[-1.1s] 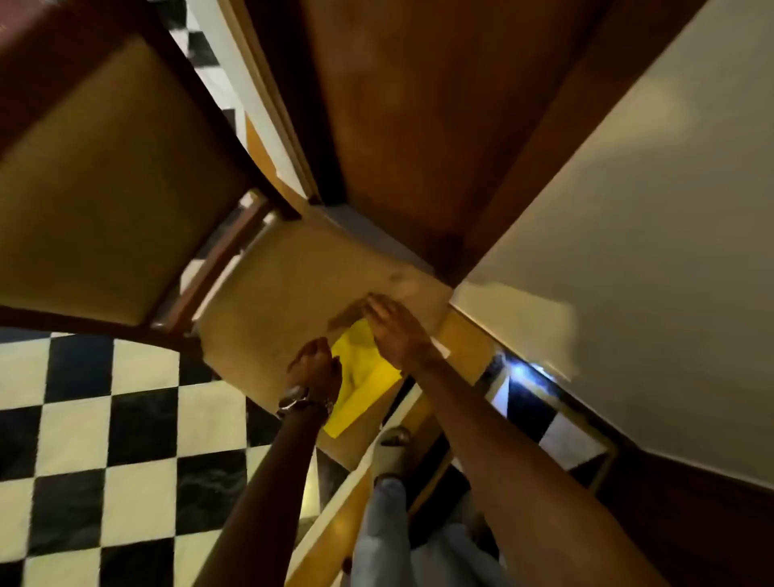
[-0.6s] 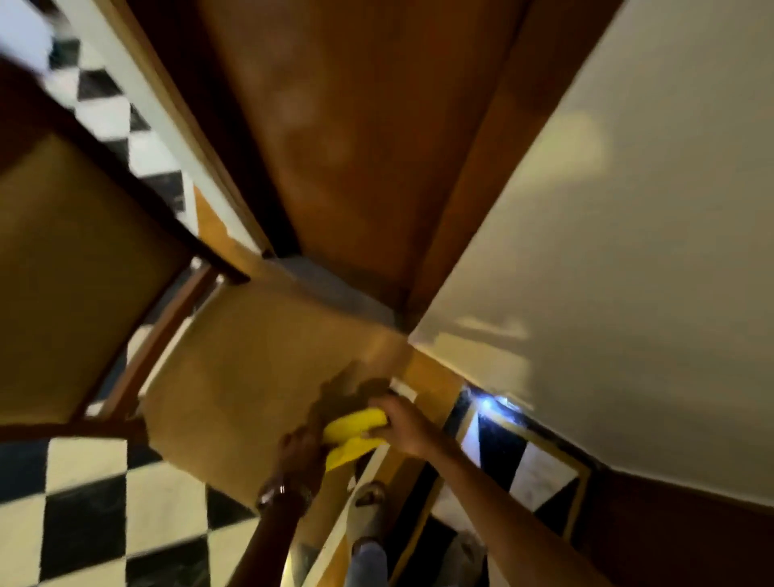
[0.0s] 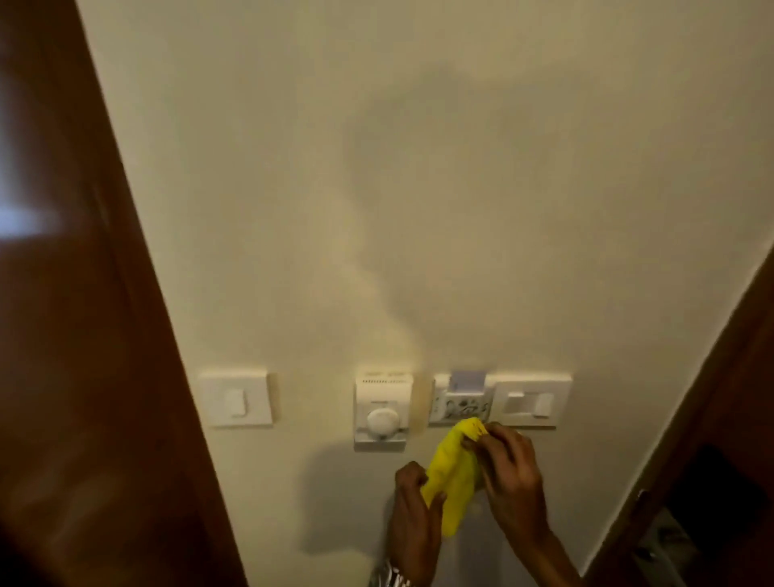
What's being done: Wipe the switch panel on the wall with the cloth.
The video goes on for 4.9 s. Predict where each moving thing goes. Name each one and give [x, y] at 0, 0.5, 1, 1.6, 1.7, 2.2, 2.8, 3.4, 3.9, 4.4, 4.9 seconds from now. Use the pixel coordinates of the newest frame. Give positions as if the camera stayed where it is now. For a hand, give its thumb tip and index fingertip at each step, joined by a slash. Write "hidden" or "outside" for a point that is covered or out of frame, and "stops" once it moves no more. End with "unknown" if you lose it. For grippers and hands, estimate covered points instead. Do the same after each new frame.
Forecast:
yellow cloth: [453, 472] [481, 440] [462, 444] [469, 443] [469, 438] [472, 447] [468, 446] [454, 434] [455, 454] [471, 439] [479, 458]
left hand: [439, 502]/[421, 473] [471, 208]/[454, 153] [464, 218]/[461, 158] stops
right hand: [480, 448]/[477, 429] [455, 439]/[466, 413] [434, 437]/[455, 406] [451, 439]/[471, 408] [450, 435]/[473, 404] [455, 442]/[472, 411] [442, 444]/[455, 412] [434, 431]/[439, 399] [439, 454]/[439, 423] [460, 433]/[471, 404] [467, 453]/[468, 427]

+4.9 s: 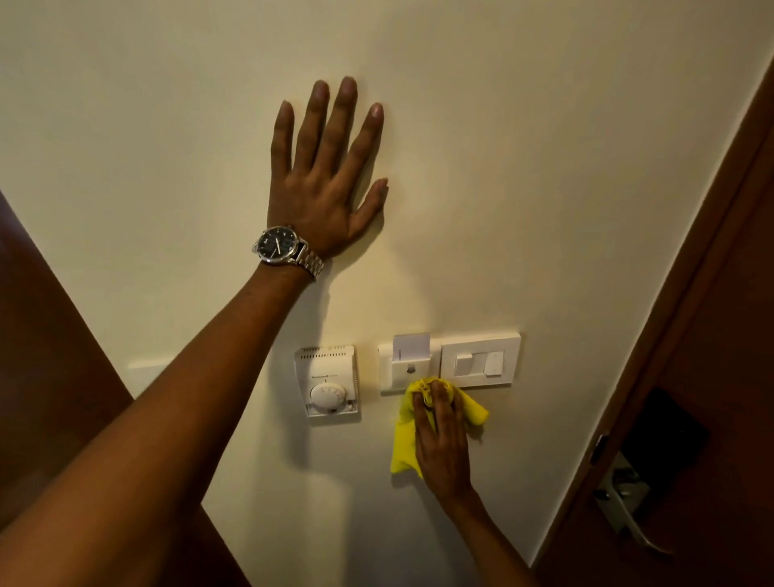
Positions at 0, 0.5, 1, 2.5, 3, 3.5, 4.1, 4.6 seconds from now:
yellow cloth: [433, 421] [428, 407] [424, 418] [416, 399] [415, 415] [414, 399] [426, 399] [397, 447]
right hand: [421, 417]/[422, 392] [415, 403]/[425, 372] [417, 413]/[416, 386] [401, 395]/[402, 365] [395, 414]/[392, 384] [394, 393]/[393, 364] [407, 387]/[418, 354] [396, 433]/[414, 401]

